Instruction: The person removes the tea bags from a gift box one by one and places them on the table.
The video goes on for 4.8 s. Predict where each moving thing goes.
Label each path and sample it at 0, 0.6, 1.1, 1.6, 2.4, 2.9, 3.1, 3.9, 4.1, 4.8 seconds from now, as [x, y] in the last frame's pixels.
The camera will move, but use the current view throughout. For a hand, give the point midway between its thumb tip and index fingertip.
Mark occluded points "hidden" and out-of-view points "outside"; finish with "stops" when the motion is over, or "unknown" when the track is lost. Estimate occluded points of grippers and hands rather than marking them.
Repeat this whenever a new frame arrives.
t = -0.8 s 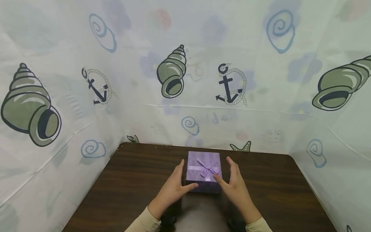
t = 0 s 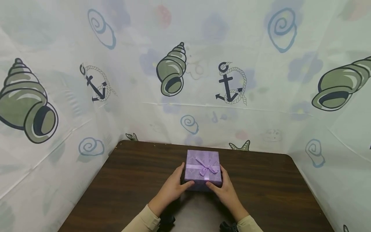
purple gift box lid with bow: [203, 166] [203, 166] [202, 163] [203, 162] [201, 160] [188, 157] [178, 156] [155, 156] [155, 158] [154, 164]
left hand: [184, 171] [185, 170] [185, 169] [185, 168] [182, 168] [167, 165] [158, 164] [134, 166] [134, 168] [135, 170]
right hand: [208, 172] [210, 173] [211, 171] [213, 170] [212, 171] [198, 169] [189, 168] [165, 168] [163, 173] [163, 177]

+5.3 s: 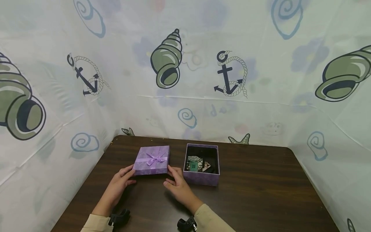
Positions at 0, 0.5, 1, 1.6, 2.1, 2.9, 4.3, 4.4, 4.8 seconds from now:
left hand: [131, 166] [130, 165] [131, 165] [141, 159] [159, 150] [189, 154] [189, 158] unknown
right hand: [161, 173] [160, 174] [161, 174] [161, 171] [186, 153] [197, 146] [190, 155] [189, 157] [188, 159]

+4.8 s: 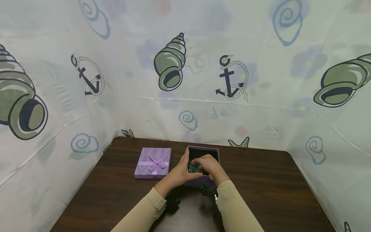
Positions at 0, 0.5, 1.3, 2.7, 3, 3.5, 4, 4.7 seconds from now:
green-label tea bag: [195, 168] [196, 162] [202, 154] [241, 162] [239, 162] [238, 163] [237, 163] [235, 160]
right hand: [189, 161] [192, 155] [197, 150] [237, 157] [234, 159] [233, 161] [232, 163] [230, 162]

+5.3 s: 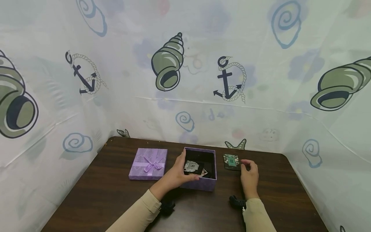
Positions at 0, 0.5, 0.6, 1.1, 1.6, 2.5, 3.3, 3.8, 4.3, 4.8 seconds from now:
right hand: [237, 162] [235, 157] [230, 153] [202, 153] [191, 156] [191, 156] [187, 160] [185, 169] [187, 164] [190, 154]

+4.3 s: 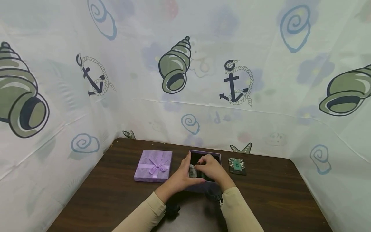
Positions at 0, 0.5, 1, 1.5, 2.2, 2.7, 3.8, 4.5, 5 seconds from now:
white-label tea bag: [194, 171] [197, 166] [201, 162] [233, 174] [250, 165] [261, 166] [259, 168] stops
right hand: [192, 166] [195, 156] [205, 155] [227, 169] [250, 164] [262, 165] [257, 169] [255, 169] [269, 168]

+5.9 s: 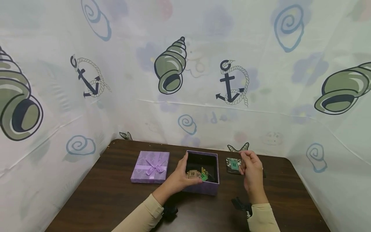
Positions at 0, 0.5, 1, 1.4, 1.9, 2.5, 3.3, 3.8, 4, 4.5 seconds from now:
tan-label tea bag: [194, 175] [194, 175] [194, 175] [194, 175] [194, 174] [194, 175] [194, 170] [199, 157] [203, 152] [229, 156]
right hand: [235, 152] [203, 152] [191, 158] [194, 158] [192, 160] [189, 163] [189, 163] [192, 155] [198, 150] [229, 156]

